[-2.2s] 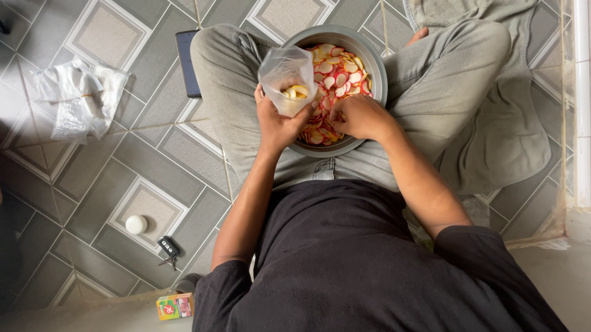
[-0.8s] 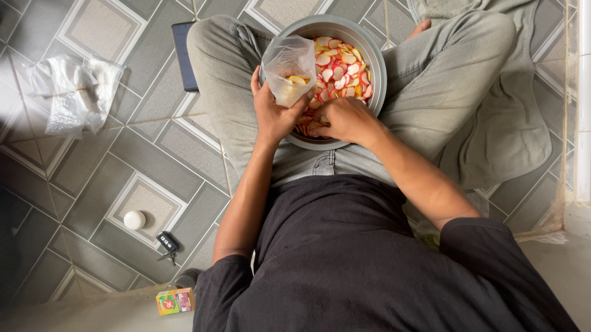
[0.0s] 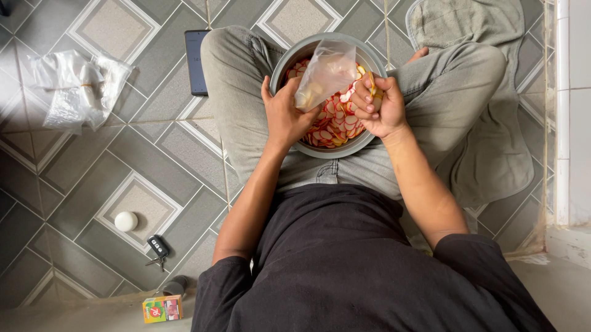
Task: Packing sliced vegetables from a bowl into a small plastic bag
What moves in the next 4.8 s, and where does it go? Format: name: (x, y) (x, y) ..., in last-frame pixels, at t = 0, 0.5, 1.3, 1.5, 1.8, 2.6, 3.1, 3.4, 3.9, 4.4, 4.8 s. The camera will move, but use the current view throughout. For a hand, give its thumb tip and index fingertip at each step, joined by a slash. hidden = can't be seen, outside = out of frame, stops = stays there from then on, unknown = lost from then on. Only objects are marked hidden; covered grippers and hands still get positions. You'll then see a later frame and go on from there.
small clear plastic bag: (326, 75) (330, 79) (331, 81) (332, 83) (330, 87) (325, 85) (303, 78) (304, 78) (298, 78) stops
handful of yellow-edged slices: (373, 88) (373, 86) (385, 71) (404, 64) (400, 81) (415, 76) (375, 87) (361, 91) (358, 85) (354, 88) (351, 90)
right hand: (380, 77)/(371, 86) (381, 75)/(373, 81) (396, 65)/(387, 76) (409, 66)/(407, 65) (362, 77)/(369, 75) (391, 59)/(380, 75) (337, 108)/(345, 103) (344, 96)/(345, 93) (355, 68)/(352, 78) (331, 100)/(329, 96) (337, 92)/(336, 87)

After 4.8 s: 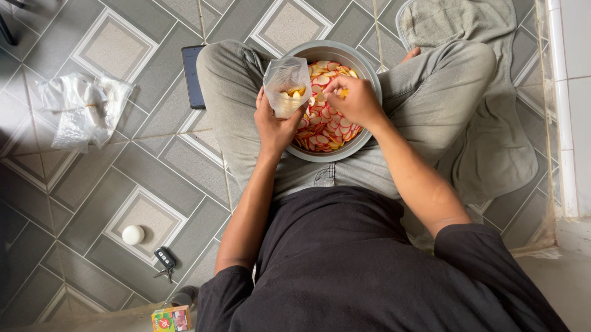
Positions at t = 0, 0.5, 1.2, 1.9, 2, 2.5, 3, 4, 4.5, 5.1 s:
small clear plastic bag: (287, 87) (287, 86) (288, 85) (288, 85) (288, 87) (284, 85) (279, 79) (318, 92) (317, 92) (318, 97)
handful of yellow-edged slices: (342, 93) (371, 87) (350, 73) (330, 60) (329, 57) (359, 76) (351, 89) (387, 61) (385, 62) (359, 60)
left hand: (307, 102)/(286, 89) (305, 102)/(286, 89) (307, 105)/(290, 88) (304, 105)/(288, 88) (304, 106)/(289, 90) (304, 104)/(287, 88) (298, 103)/(282, 87) (311, 116)/(297, 96) (311, 120)/(298, 97) (311, 122)/(300, 96)
right hand: (329, 96)/(327, 91) (378, 68)/(368, 77) (327, 73)/(327, 57) (327, 61)/(324, 61) (334, 61)/(331, 61) (363, 61)/(353, 65) (340, 72)/(332, 70) (374, 47)/(364, 53) (396, 24)/(384, 44) (371, 21)/(358, 46)

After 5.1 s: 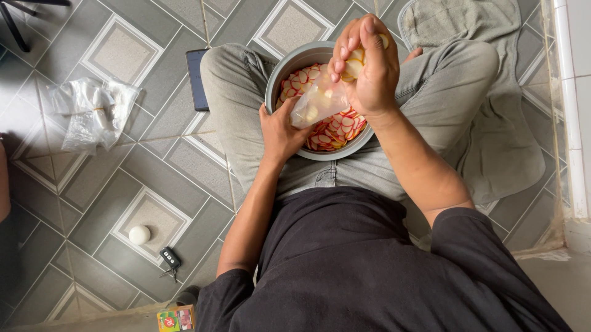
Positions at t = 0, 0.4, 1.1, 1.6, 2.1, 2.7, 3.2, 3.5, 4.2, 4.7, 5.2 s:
small clear plastic bag: (319, 100) (320, 100) (319, 100) (285, 89) (284, 85) (296, 91) (295, 92) (290, 90) (303, 93) (316, 94) (321, 99)
handful of yellow-edged slices: (357, 63) (359, 61) (356, 61) (361, 80) hidden hidden hidden (342, 111) (348, 85) (382, 78) (379, 87)
left hand: (313, 125)/(301, 99) (313, 124)/(301, 99) (311, 125)/(301, 98) (309, 115)/(289, 100) (312, 108)/(290, 92) (319, 114)/(295, 101) (317, 115)/(294, 103) (315, 111)/(292, 102) (319, 114)/(298, 103) (312, 123)/(301, 97) (315, 128)/(303, 98)
right hand: (369, 23)/(356, 48) (375, 21)/(360, 46) (364, 26)/(350, 51) (362, 53)/(357, 67) (307, 142)/(305, 136) (310, 143)/(312, 143) (313, 141)/(317, 140) (335, 119)/(330, 115) (354, 83)/(352, 88) (373, 78)/(375, 79) (355, 86)/(357, 84)

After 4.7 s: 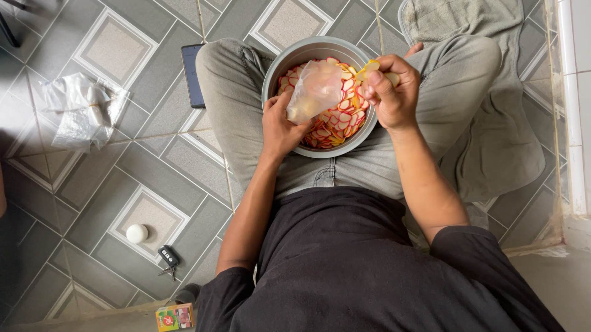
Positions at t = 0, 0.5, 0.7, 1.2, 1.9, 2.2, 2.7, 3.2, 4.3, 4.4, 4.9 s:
small clear plastic bag: (314, 91) (319, 96) (318, 98) (302, 93) (278, 87) (281, 89) (312, 96) stops
handful of yellow-edged slices: (380, 76) (378, 85) (375, 91) (376, 86) (355, 97) (349, 101) (395, 88) (365, 86) (377, 81) (376, 82) (365, 83)
left hand: (309, 121)/(299, 94) (313, 125)/(301, 95) (316, 123)/(302, 99) (312, 115)/(295, 99) (306, 104)/(285, 93) (308, 106)/(286, 94) (309, 124)/(297, 96) (310, 118)/(299, 97) (314, 124)/(299, 98) stops
right hand: (372, 76)/(374, 76) (353, 84)/(355, 82) (340, 88)/(344, 86) (344, 80)/(340, 80) (312, 124)/(317, 121) (331, 105)/(329, 106) (367, 77)/(364, 75) (368, 74)/(358, 58) (360, 73)/(343, 55) (369, 61)/(348, 54) (365, 75)/(351, 58)

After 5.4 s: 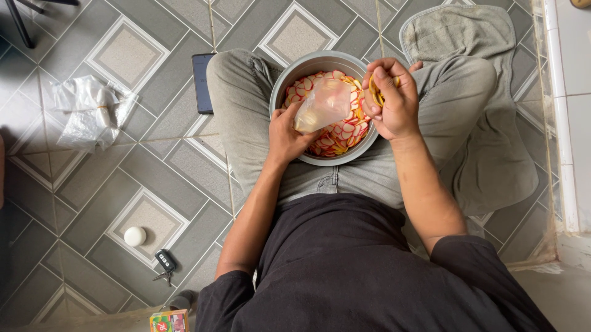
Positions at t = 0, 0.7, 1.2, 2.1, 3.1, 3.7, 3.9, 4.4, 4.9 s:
small clear plastic bag: (322, 104) (324, 110) (326, 110) (319, 105) (324, 110) (324, 110) (324, 110) (306, 103) (305, 105)
handful of yellow-edged slices: (379, 89) (366, 89) (378, 75) (388, 65) (371, 88) (369, 84) (369, 84) (378, 70) hidden
right hand: (380, 73)/(373, 71) (342, 82)/(336, 80) (361, 62)/(355, 57) (392, 51)/(379, 46) (354, 88)/(348, 85) (357, 81)/(342, 81) (356, 81)/(341, 83) (361, 67)/(359, 63) (344, 109)/(347, 102)

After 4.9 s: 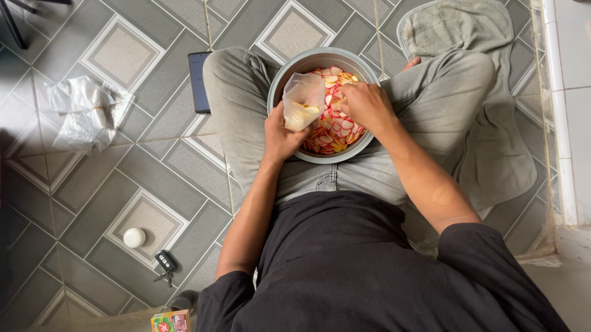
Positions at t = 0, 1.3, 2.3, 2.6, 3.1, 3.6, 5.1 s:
small clear plastic bag: (303, 101) (310, 101) (303, 100) (308, 101) (304, 101) (307, 102) (316, 103)
handful of yellow-edged slices: hidden (397, 77) (386, 74) (383, 73) (363, 70) (345, 67) (397, 83)
right hand: (342, 106)/(346, 99) (373, 73)/(379, 68) (349, 86)/(353, 86) (363, 73)/(363, 70) (337, 77)/(332, 67) (330, 68)/(329, 65) (366, 82)/(363, 76)

